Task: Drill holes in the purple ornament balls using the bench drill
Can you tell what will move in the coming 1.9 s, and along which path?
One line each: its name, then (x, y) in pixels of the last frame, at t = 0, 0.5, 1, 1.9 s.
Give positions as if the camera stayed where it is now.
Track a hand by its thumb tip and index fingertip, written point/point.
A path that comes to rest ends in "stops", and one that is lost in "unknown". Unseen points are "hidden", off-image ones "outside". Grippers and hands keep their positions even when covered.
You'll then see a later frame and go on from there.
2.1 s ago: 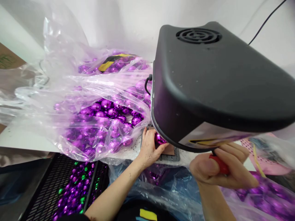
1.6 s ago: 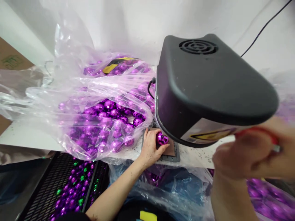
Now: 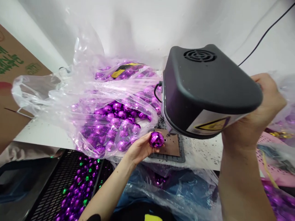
red drill press feed handle: (258, 88) (259, 87) (259, 88) (249, 151)
purple ornament ball: (157, 140) (160, 139) (163, 136) (167, 139)
left hand: (152, 133)/(160, 134) (161, 140)/(160, 132) (166, 140)/(162, 131) (170, 145)/(169, 133)
right hand: (237, 79)/(227, 90) (239, 77)/(228, 91) (240, 77)/(229, 91) (223, 137)/(223, 137)

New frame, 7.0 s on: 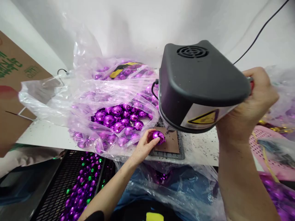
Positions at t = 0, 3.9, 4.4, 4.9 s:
purple ornament ball: hidden (141, 122) (153, 133) (159, 134)
left hand: (159, 137)/(158, 129) (140, 126)/(142, 116) (149, 126)/(157, 131) (163, 136)/(159, 127)

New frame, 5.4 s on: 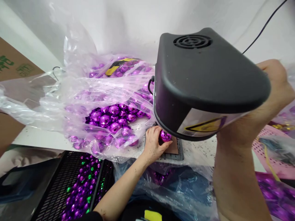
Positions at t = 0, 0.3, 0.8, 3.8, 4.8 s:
red drill press feed handle: hidden (272, 90) (245, 154) hidden (256, 84)
purple ornament ball: hidden hidden hidden (150, 145) (164, 138)
left hand: (170, 141)/(167, 133) (169, 142)/(167, 133) (168, 142)/(167, 131) (152, 143)/(152, 135) (166, 140)/(163, 132)
right hand: (240, 70)/(226, 82) (244, 80)/(232, 89) (218, 141)/(219, 139) (232, 72)/(224, 77) (231, 67)/(225, 81)

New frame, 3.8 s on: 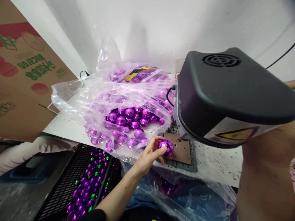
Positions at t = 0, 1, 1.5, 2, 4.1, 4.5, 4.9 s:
red drill press feed handle: hidden (291, 100) outside hidden (287, 101) (281, 102) (287, 99)
purple ornament ball: (166, 149) (178, 144) (179, 143) (178, 144) (163, 195) hidden hidden
purple ornament ball: hidden hidden hidden hidden hidden (144, 111) (150, 132)
left hand: (167, 148)/(166, 140) (179, 148)/(177, 139) (181, 149)/(180, 140) (182, 151)/(180, 139) (147, 123)/(148, 119) (149, 113)/(147, 106) (144, 127)/(153, 129)
right hand: (262, 86)/(252, 90) (262, 82)/(253, 94) (276, 91)/(259, 101) unknown

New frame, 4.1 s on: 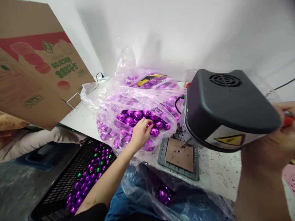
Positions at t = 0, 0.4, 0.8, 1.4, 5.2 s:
red drill press feed handle: (287, 120) (281, 120) (286, 118) (287, 118) hidden
purple ornament ball: hidden (152, 114) (156, 134) (170, 152) (173, 180)
left hand: (154, 126)/(155, 122) (157, 116)/(156, 110) (151, 128)/(160, 132) (176, 159)/(171, 142) (177, 195)/(179, 168)
right hand: (262, 104)/(254, 112) (255, 105)/(254, 116) (260, 104)/(255, 114) (271, 99)/(256, 114) unknown

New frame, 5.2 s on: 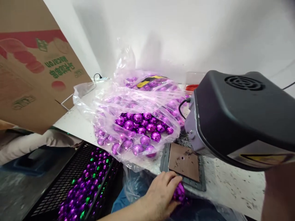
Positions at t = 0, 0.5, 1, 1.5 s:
purple ornament ball: hidden hidden (155, 138) (176, 156)
left hand: (183, 209)/(184, 178) (144, 119)/(144, 114) (150, 132)/(157, 130) (176, 154)/(175, 148)

